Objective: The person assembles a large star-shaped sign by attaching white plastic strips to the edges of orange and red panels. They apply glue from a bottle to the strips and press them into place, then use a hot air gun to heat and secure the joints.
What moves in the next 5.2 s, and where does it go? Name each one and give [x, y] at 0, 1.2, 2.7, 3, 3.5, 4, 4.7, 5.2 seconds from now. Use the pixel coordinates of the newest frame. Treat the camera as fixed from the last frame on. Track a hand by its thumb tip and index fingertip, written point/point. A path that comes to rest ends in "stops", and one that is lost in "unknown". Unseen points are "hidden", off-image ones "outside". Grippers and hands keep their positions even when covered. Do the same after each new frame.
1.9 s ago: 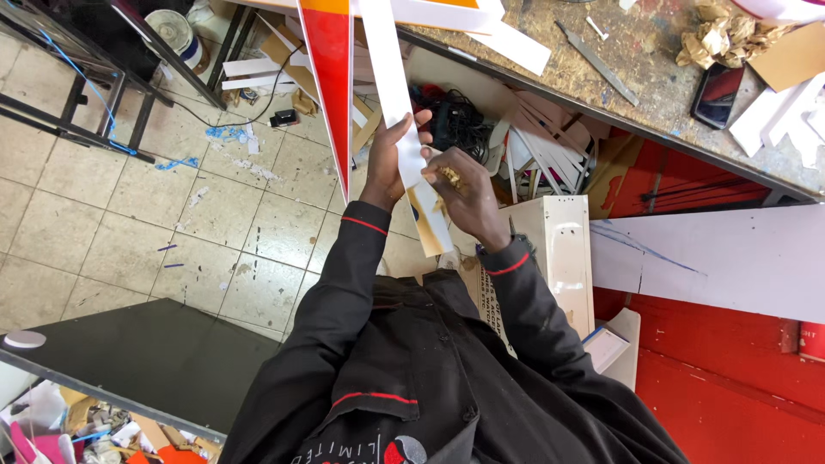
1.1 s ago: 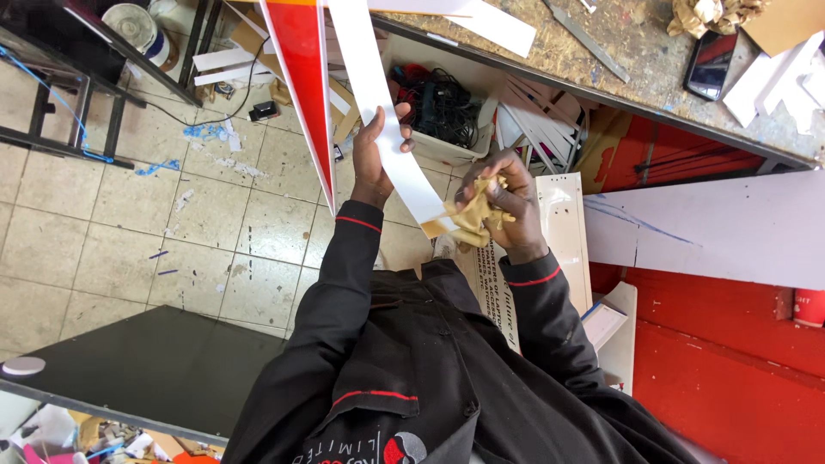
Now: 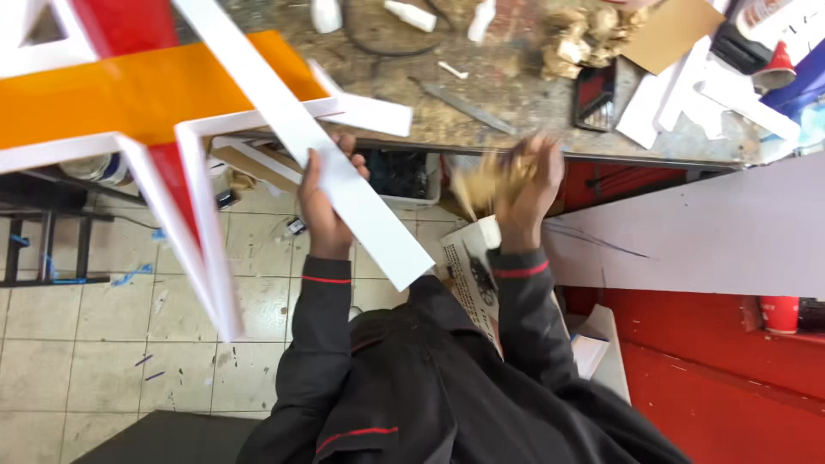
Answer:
long white plastic strip: [258, 84] outside outside outside outside outside outside outside
crumpled brown backing paper: [494, 178] [554, 15] stops
orange and red star-shaped sign: [139, 90] [139, 90] [76, 63] [65, 73] [65, 73] [74, 84] [138, 126] [116, 85]
left hand: [315, 149]/[338, 135] [389, 77]/[379, 45] [269, 134]/[277, 130] [214, 131]/[213, 120] [109, 167]/[107, 184] [101, 145]/[87, 134] [118, 184]/[133, 181] [59, 133]/[61, 129]
right hand: [554, 140]/[534, 146] [470, 93]/[461, 103] [292, 65]/[298, 47] [294, 62]/[297, 55] [301, 73]/[308, 66] [340, 62]/[340, 48] [335, 100]/[337, 83] [334, 142]/[339, 125]

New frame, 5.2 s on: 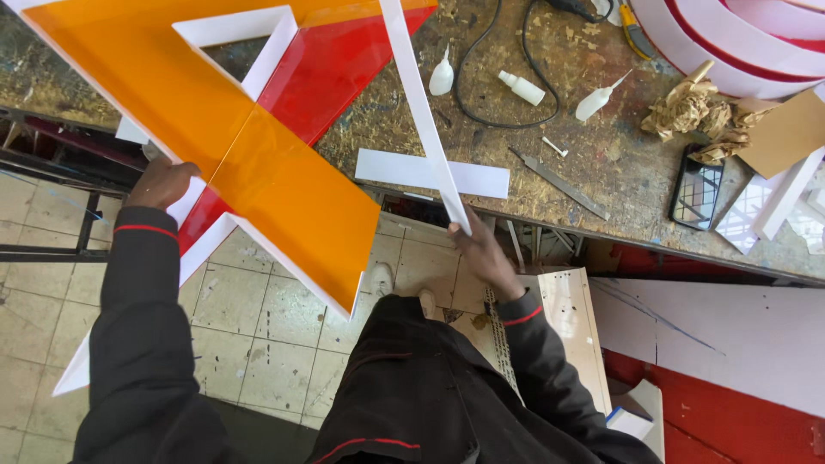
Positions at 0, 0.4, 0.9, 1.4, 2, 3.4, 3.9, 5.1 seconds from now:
long white plastic strip: [402, 45] [388, 29] [413, 81] [355, 87] [362, 71] outside outside [484, 1]
orange and red star-shaped sign: [245, 122] [243, 98] [254, 62] [239, 43] stops
black corded heating tongs: [574, 6] [574, 6] [574, 6] [574, 6] [574, 6] [574, 6] outside outside
left hand: [197, 168]/[194, 160] [181, 137]/[178, 135] [188, 64]/[146, 17] [270, 216]/[269, 190] [290, 227]/[285, 221] [394, 124]/[388, 78] [419, 104]/[412, 56] [449, 45]/[446, 19]
right hand: [452, 224]/[450, 199] [390, 251]/[405, 217] [360, 271]/[374, 247] [290, 205]/[333, 177] [284, 198]/[324, 164] [533, 40]/[543, 19] [516, 15]/outside [478, 50]/[513, 2]

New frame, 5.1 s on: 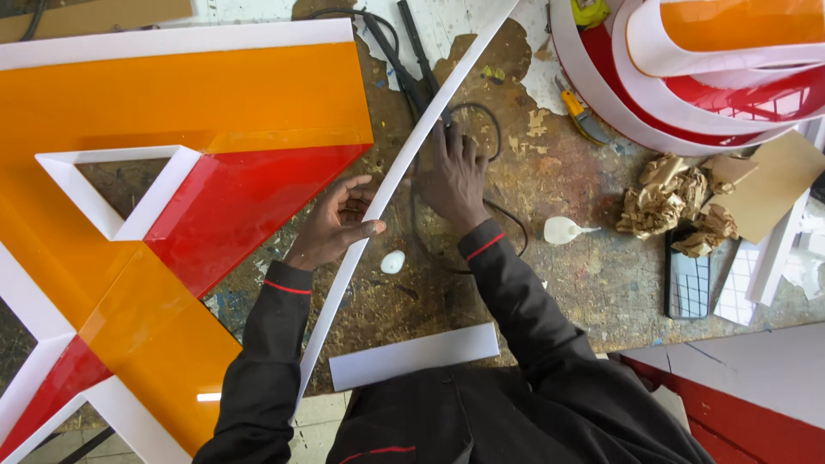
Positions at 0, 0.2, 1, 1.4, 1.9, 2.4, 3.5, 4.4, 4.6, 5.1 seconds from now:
long white plastic strip: [406, 155] [396, 147] [423, 122] [432, 103] [423, 110] [419, 108] [393, 131] [394, 124] [395, 114] [356, 179]
black corded heating tongs: [423, 88] [411, 65] outside outside outside outside [192, 22] [148, 21] hidden hidden
left hand: [383, 230]/[368, 178] [377, 221]/[362, 171] [369, 81]/[415, 54] [403, 54]/[420, 58] [378, 21]/[392, 14] outside [297, 12]/[274, 3] [349, 279]/[337, 223] [324, 326]/[316, 278] [298, 324]/[289, 297]
right hand: [414, 177]/[438, 120] [438, 125]/[433, 92] [461, 58]/[446, 49] [454, 67]/[442, 54] [448, 71]/[438, 60] [442, 74]/[434, 65] [418, 77]/[420, 80] [417, 70]/[420, 74] [417, 61]/[419, 71] [304, 327]/[285, 305]

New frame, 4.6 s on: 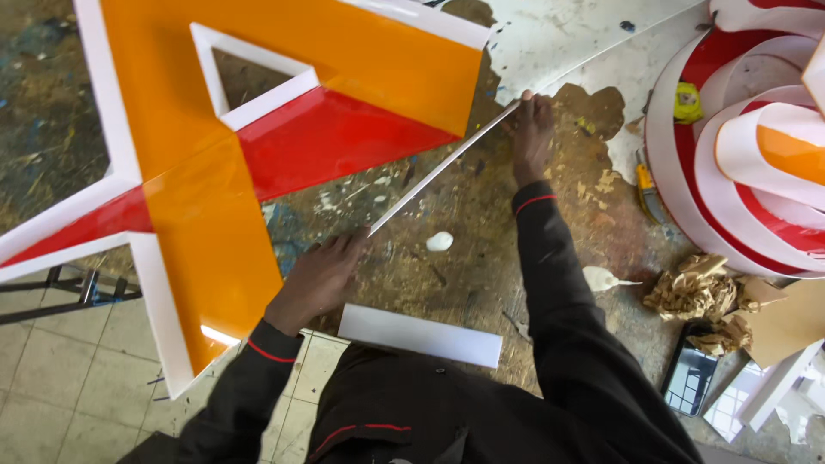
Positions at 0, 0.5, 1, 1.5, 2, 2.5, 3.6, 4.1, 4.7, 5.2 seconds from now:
long white plastic strip: [496, 122] [441, 160] [443, 180] [450, 186] [431, 193] [397, 178] [428, 148] [427, 149] [432, 162] [484, 135]
orange and red star-shaped sign: [226, 144] [226, 144] [226, 144] [224, 161] [206, 151] [207, 148] [218, 127] [209, 133] [213, 132] [224, 146]
left hand: [355, 275]/[369, 229] [326, 268]/[331, 240] [187, 352]/[169, 347] [159, 381]/[162, 362] [127, 366]/[128, 344] [170, 358]/[161, 326] [233, 315]/[230, 312] [213, 339]/[193, 320] [175, 330]/[153, 311] [164, 369]/[142, 350]
right hand: [528, 90]/[523, 101] [351, 261]/[347, 233] [329, 250]/[320, 248] [329, 260]/[322, 253] [304, 244]/[288, 245] [284, 241]/[279, 243] [282, 255]/[276, 252] [282, 257]/[278, 257] [292, 263]/[275, 225] [355, 181]/[350, 143]

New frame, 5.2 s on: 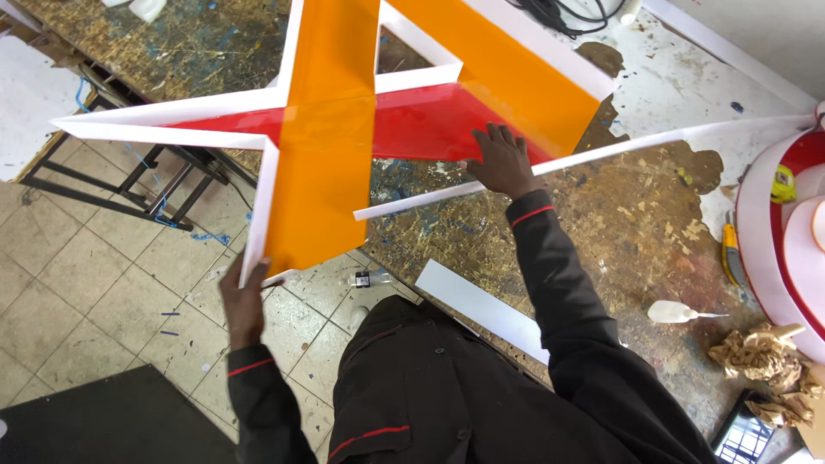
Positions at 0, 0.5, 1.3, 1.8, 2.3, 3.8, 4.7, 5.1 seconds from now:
long white plastic strip: [599, 153] [602, 160] [574, 174] [569, 174] [534, 178] [593, 166] [571, 183] [561, 178]
orange and red star-shaped sign: [363, 103] [388, 93] [375, 94] [425, 250] stops
left hand: [267, 259]/[252, 238] [279, 231]/[268, 210] [280, 207]/[272, 192] [307, 225]/[300, 199] [306, 230]/[314, 215] [362, 252]/[371, 236] [371, 239]/[373, 244] [373, 238]/[367, 255]
right hand: [466, 164]/[473, 131] [480, 152]/[501, 139] [463, 162]/[467, 137] [419, 205]/[416, 198] [376, 205]/[370, 198] [421, 220]/[410, 219] [416, 229]/[396, 231] [417, 224]/[400, 228]

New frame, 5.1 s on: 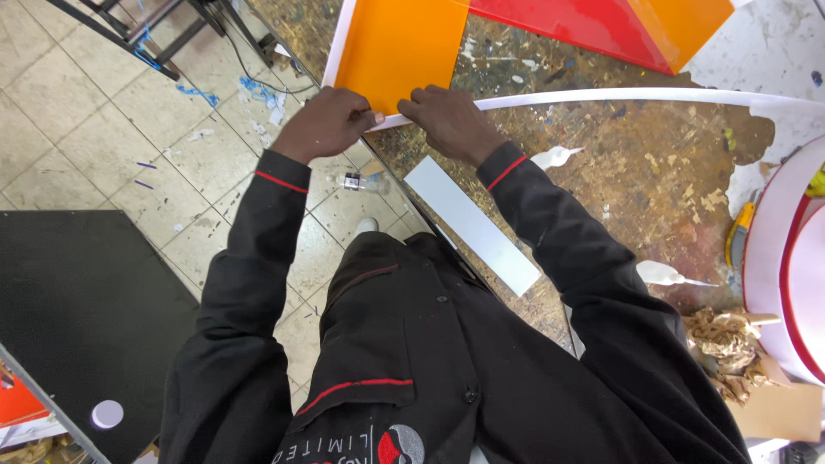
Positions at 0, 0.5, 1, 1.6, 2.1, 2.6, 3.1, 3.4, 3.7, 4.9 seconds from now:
long white plastic strip: [606, 94] [600, 97] [599, 101] [600, 97] [604, 95] [602, 94] [592, 94] [584, 97] [579, 98] [573, 99]
left hand: [373, 114]/[362, 132] [380, 114]/[347, 127] [379, 116]/[348, 131] [379, 118]/[349, 132] [375, 119]/[348, 133] [377, 120]/[350, 134] [377, 117]/[350, 133] [369, 118]/[342, 133] [371, 118]/[342, 132] [374, 119]/[353, 134]
right hand: [426, 114]/[406, 113] [421, 115]/[408, 114] [418, 116]/[408, 115] [432, 116]/[415, 105] [448, 108]/[439, 106] [452, 109]/[444, 107] [399, 133]/[391, 100] [374, 123]/[382, 122] stops

